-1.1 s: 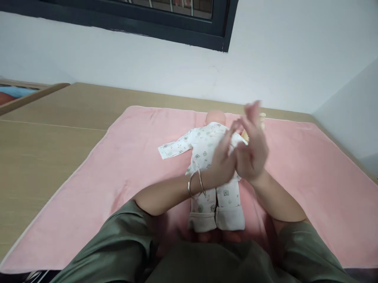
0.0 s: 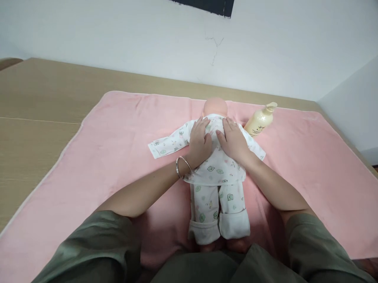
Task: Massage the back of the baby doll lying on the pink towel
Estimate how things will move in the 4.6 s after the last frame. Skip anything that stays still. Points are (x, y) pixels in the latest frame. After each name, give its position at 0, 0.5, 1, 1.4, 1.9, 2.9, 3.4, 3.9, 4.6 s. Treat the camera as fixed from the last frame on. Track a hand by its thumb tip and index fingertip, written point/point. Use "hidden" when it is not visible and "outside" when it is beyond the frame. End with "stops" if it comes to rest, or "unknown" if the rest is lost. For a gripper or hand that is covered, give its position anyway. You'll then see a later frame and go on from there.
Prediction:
baby doll in white patterned pajamas: (216, 164) (215, 164) (216, 164) (216, 164) (215, 162) (214, 163) (217, 162) (217, 157) (218, 155)
right hand: (217, 132)/(221, 120) (217, 135)/(216, 123) (219, 134)/(220, 122) (220, 134)/(220, 123) (220, 133)/(220, 123) (220, 134)/(220, 123) (188, 248)/(166, 245) outside outside

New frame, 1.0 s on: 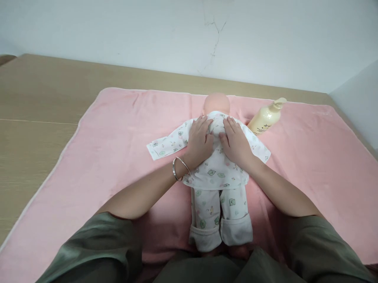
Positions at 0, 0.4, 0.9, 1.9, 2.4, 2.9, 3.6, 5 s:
baby doll in white patterned pajamas: (217, 165) (217, 165) (216, 163) (216, 164) (219, 163) (219, 158) stops
right hand: (221, 133)/(222, 121) (222, 133)/(222, 121) (222, 133)/(222, 121) (222, 134)/(222, 121) (188, 256)/(166, 252) outside outside outside

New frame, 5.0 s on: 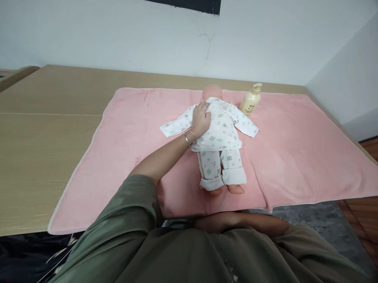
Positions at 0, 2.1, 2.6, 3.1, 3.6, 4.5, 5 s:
right hand: (196, 240)/(203, 240) (271, 190)/(256, 192) (215, 107)/(206, 104) (212, 113)/(208, 106) (213, 114)/(210, 106) stops

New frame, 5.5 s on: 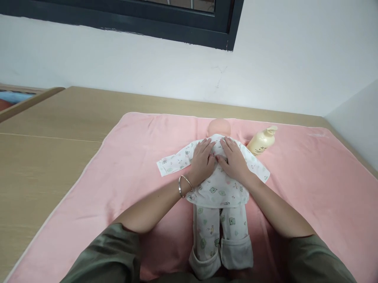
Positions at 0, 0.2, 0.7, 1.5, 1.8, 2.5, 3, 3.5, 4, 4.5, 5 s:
left hand: (210, 155)/(215, 144) (210, 155)/(216, 144) (210, 154)/(216, 143) (211, 153)/(216, 143) (211, 153)/(216, 143) (210, 153)/(215, 143) (213, 151)/(213, 141) (215, 150)/(212, 140) (217, 149)/(216, 139) stops

